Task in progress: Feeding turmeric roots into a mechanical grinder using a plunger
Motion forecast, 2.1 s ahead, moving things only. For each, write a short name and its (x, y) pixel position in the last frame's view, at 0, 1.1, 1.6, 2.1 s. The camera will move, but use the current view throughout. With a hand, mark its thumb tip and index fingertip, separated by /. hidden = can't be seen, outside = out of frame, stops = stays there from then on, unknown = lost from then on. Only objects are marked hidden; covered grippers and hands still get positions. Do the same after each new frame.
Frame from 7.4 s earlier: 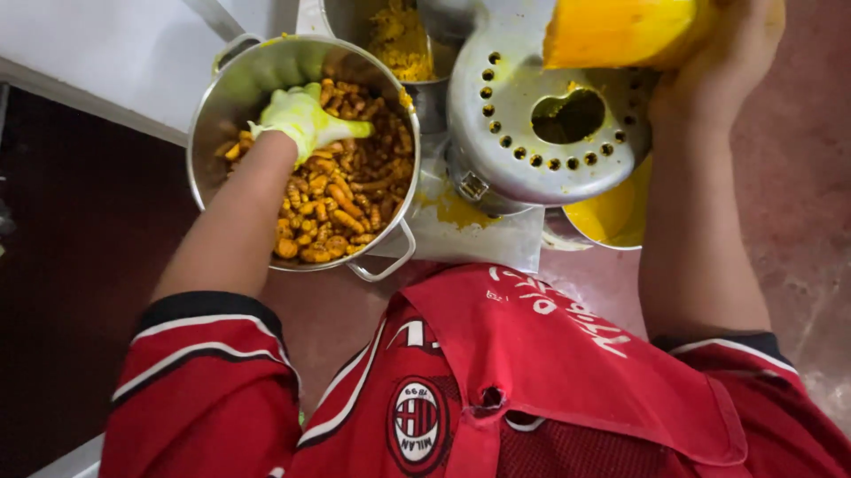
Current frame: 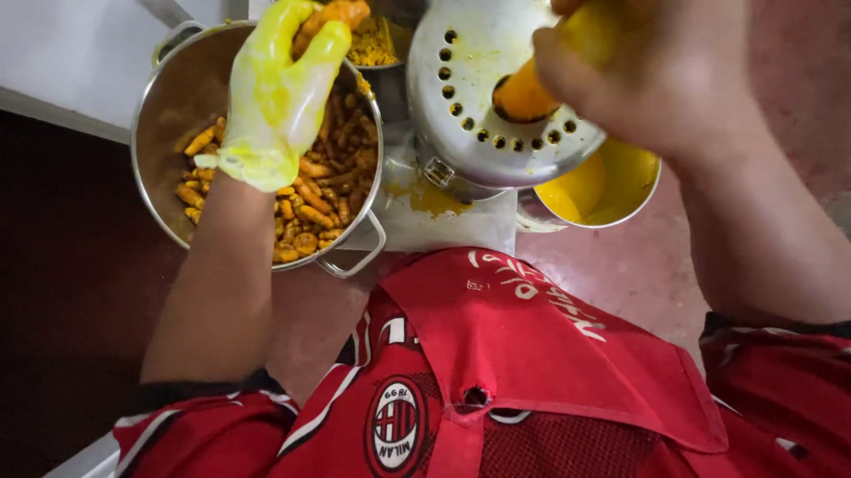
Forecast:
yellow plastic plunger: (565, 60) (510, 91) hidden hidden
handful of turmeric roots: (332, 19) (352, 42) hidden hidden
left hand: (335, 32)/(342, 20) (356, 37)/(345, 26) (539, 77)/(521, 49) (306, 30)/(286, 39)
right hand: (542, 40)/(553, 22) (482, 81)/(494, 72) unknown

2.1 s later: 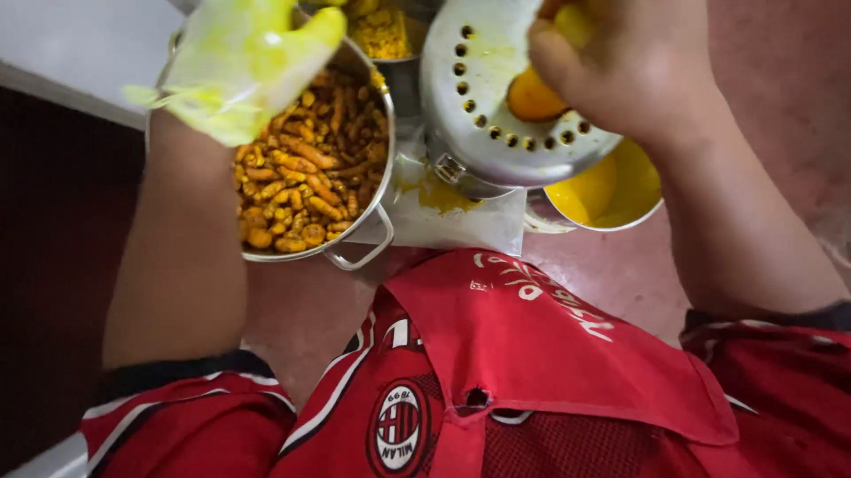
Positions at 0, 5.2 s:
left hand: (329, 16)/(309, 25) (580, 127)/(587, 13)

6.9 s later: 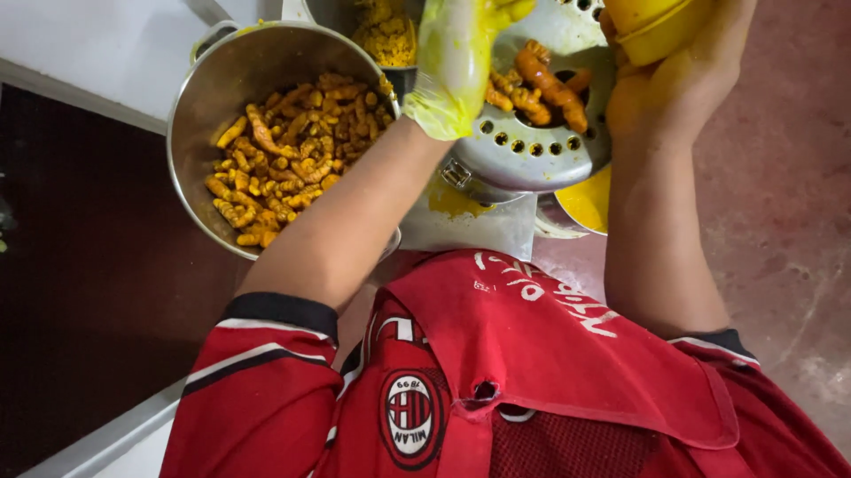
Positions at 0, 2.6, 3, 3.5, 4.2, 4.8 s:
yellow plastic plunger: (654, 24) hidden (572, 52) (560, 63) (532, 85) (543, 77)
handful of turmeric roots: (536, 90) (369, 7) (369, 12) outside (359, 14) hidden
left hand: outside outside/(350, 2) outside/(345, 10) outside outside/(351, 18) (553, 89)/(520, 66)

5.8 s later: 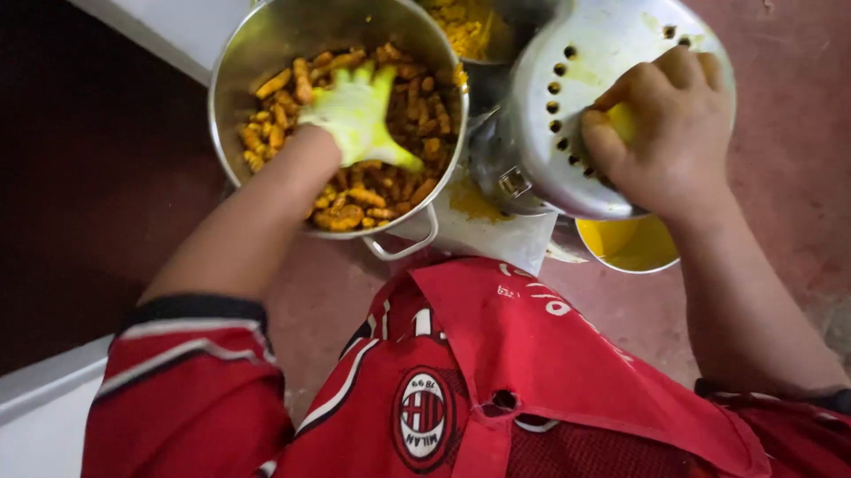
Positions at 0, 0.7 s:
yellow plastic plunger: (620, 122) (703, 45)
left hand: (421, 173)/(386, 66) (440, 162)/(401, 62)
right hand: (593, 116)/(610, 104) (823, 13)/(814, 34)

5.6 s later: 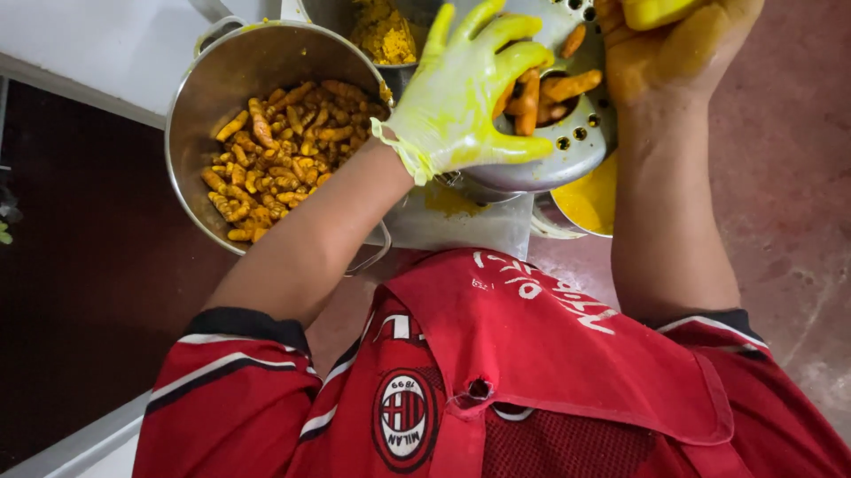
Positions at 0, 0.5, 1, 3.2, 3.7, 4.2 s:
yellow plastic plunger: hidden (601, 22) (616, 60) hidden hidden (548, 75)
handful of turmeric roots: (543, 93) (510, 88) (501, 34) hidden (530, 96) hidden
left hand: (544, 154)/(549, 58) (509, 103)/(527, 40) (512, 42)/(503, 44) (573, 25)/(577, 57) (494, 49)/(512, 18) (334, 86)/(364, 49)

